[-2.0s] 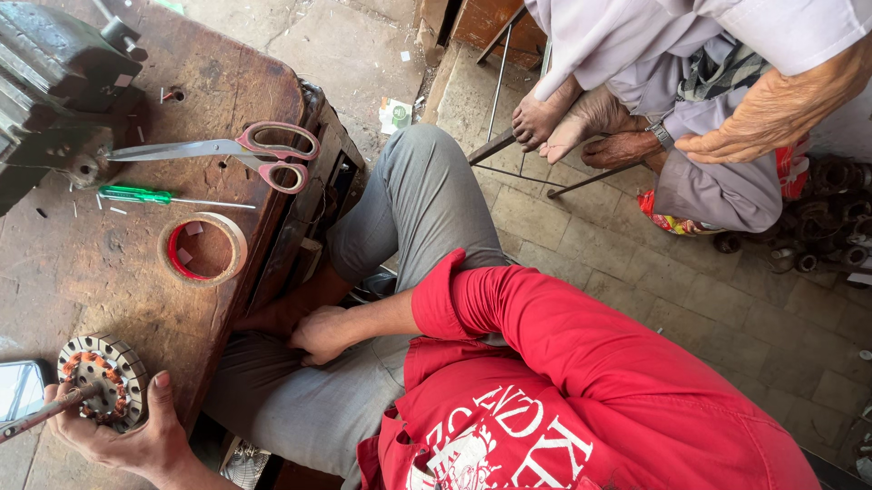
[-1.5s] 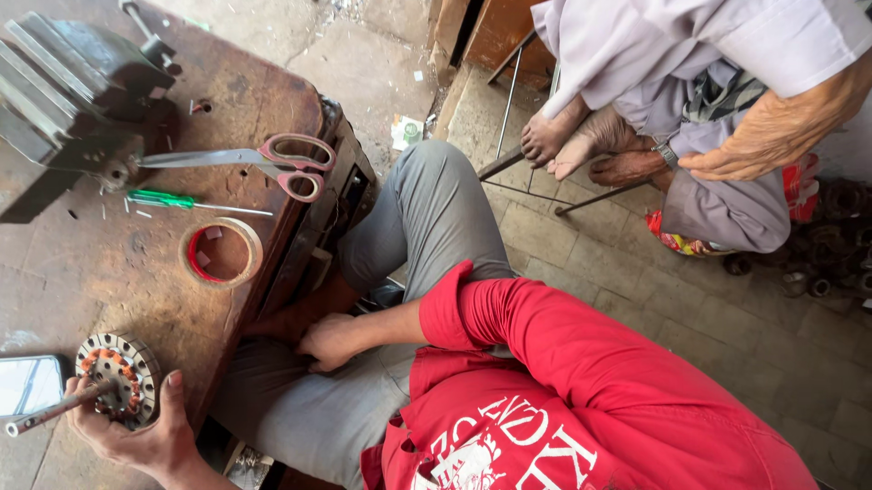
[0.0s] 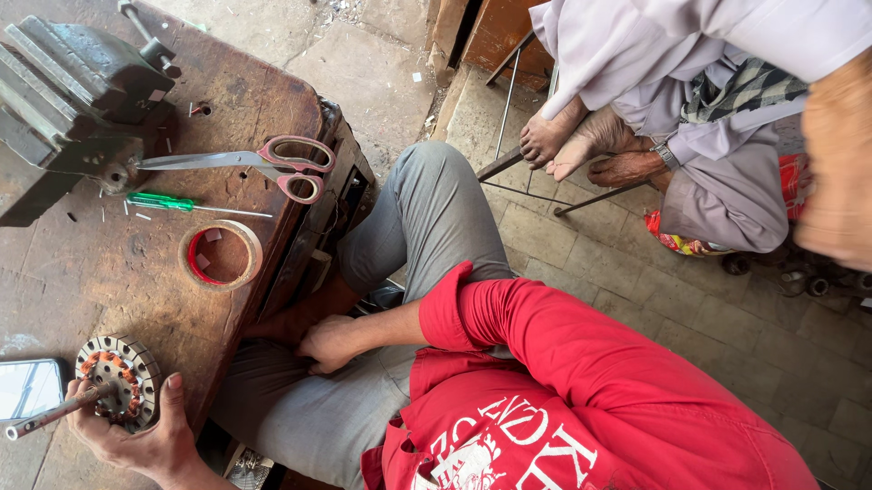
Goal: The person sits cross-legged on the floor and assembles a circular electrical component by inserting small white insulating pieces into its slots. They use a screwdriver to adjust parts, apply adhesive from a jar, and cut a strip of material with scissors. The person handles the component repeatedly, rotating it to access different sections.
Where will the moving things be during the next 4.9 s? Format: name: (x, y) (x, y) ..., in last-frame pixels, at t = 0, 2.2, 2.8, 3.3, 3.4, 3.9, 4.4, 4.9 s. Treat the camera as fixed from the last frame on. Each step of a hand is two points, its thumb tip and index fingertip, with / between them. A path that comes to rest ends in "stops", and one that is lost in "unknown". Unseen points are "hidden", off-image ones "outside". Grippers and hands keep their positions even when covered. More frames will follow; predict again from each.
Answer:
round slotted motor stator with shaft: (117, 384) hidden (144, 380) (118, 402) (117, 398) (116, 394) (123, 385) (119, 391)
right hand: (312, 375)/(301, 359) (312, 352)/(303, 336) (311, 355)/(302, 337) (306, 358)/(299, 335) (305, 358)/(298, 336) (306, 360)/(299, 339) stops

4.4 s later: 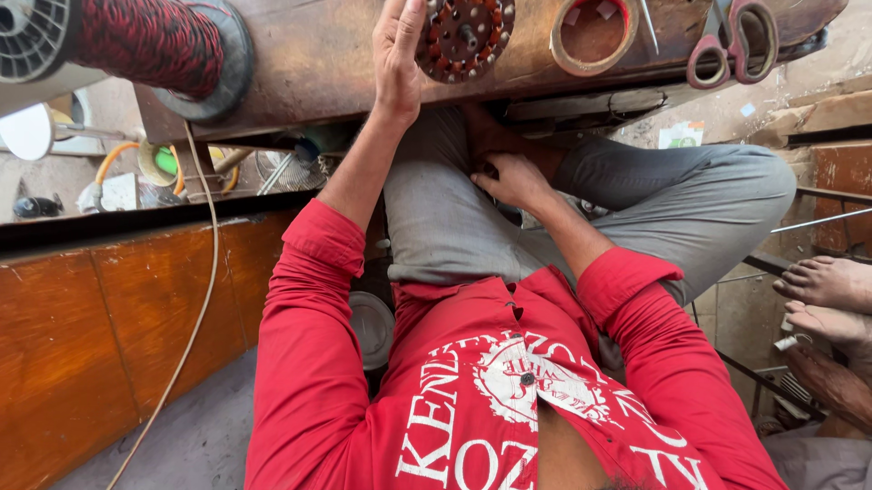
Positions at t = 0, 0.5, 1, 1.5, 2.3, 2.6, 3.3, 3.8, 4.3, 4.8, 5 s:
round slotted motor stator with shaft: (465, 31) (464, 30) (503, 64) (511, 48) (519, 38) (522, 33) (520, 33) (516, 30) stops
green-handled screwdriver: (646, 14) (646, 14) (646, 14) (646, 14) (646, 14) (646, 14) (646, 14) outside outside (603, 25) (628, 15)
left hand: (416, 9)/outside (450, 41)/(428, 1) (488, 78)/(473, 19) (510, 61)/(499, 30) (508, 46)/(521, 4) (516, 41)/outside (518, 57)/(517, 1) (519, 55)/(519, 10) (519, 49)/(521, 13) (519, 49)/(522, 6) (512, 52)/(517, 3)
right hand: (475, 179)/(483, 164) (475, 181)/(482, 165) (476, 178)/(481, 164) (476, 178)/(483, 163) (482, 180)/(492, 168) (508, 139)/(507, 131) (658, 8)/outside (561, 17)/(576, 5) (546, 15)/(571, 1) (535, 23)/(555, 23) (552, 19)/(577, 16)

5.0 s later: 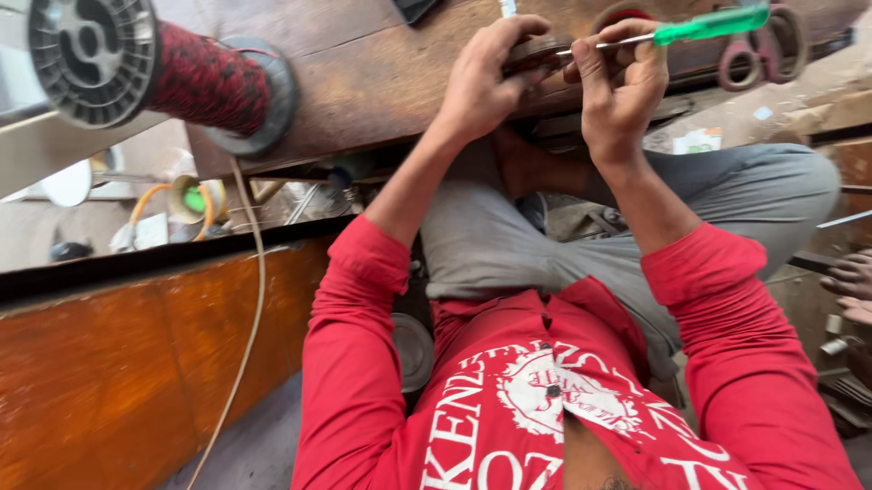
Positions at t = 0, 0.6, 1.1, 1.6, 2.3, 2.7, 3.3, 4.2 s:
green-handled screwdriver: (657, 37) (628, 71) (615, 29) hidden hidden hidden hidden hidden
right hand: (577, 42)/(601, 38) (566, 59)/(583, 61) (596, 27)/(609, 39) (658, 26)/(649, 23) (634, 54)/(617, 55) (618, 57)/(621, 41) (614, 53)/(621, 34) (613, 57)/(625, 50)

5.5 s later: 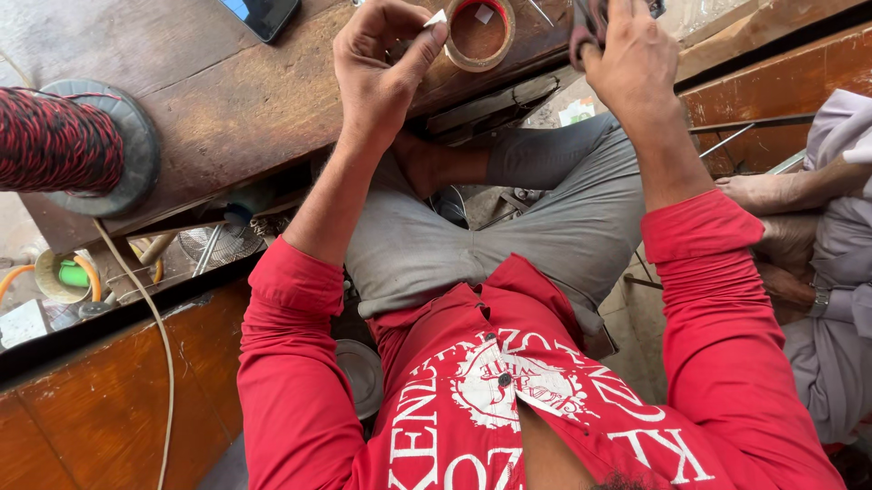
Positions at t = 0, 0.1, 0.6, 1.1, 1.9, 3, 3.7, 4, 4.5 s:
scissors with reddish handles: (594, 16) (595, 17) (463, 61) (458, 60) (599, 0) stops
small white insulating paper piece: (436, 18) (433, 11) (425, 6) (434, 14) (459, 38) (445, 25) (437, 37) (423, 21) (459, 30)
left hand: (438, 29)/(428, 26) (433, 27)/(425, 15) (427, 21)/outside (432, 29)/(431, 6) (447, 37)/(460, 8) (445, 35)/outside (425, 39)/outside (415, 30)/outside (411, 67)/(396, 27)
right hand: (590, 47)/(618, 0) (590, 49)/outside (454, 145)/(470, 44) (443, 146)/(463, 36) (553, 21)/outside (453, 50)/(449, 27) (452, 48)/(455, 22) (441, 47)/(441, 6) (463, 30)/(468, 24)

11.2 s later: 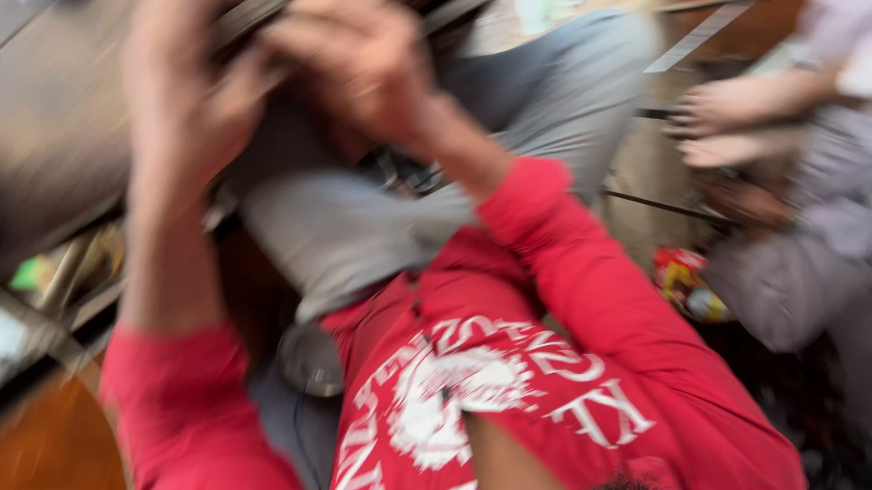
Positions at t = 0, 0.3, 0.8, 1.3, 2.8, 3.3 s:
round slotted motor stator with shaft: (245, 20) (241, 14) (239, 10) (264, 8) outside outside
left hand: (262, 49)/(253, 19) (247, 50)/(246, 13) (253, 47)/(256, 16) (266, 36)/outside (269, 21)/outside (265, 32)/outside
right hand: (292, 53)/(277, 25) (305, 49)/(292, 17) (317, 49)/(301, 26) (316, 44)/(289, 21) (305, 21)/(273, 2) (313, 13)/outside

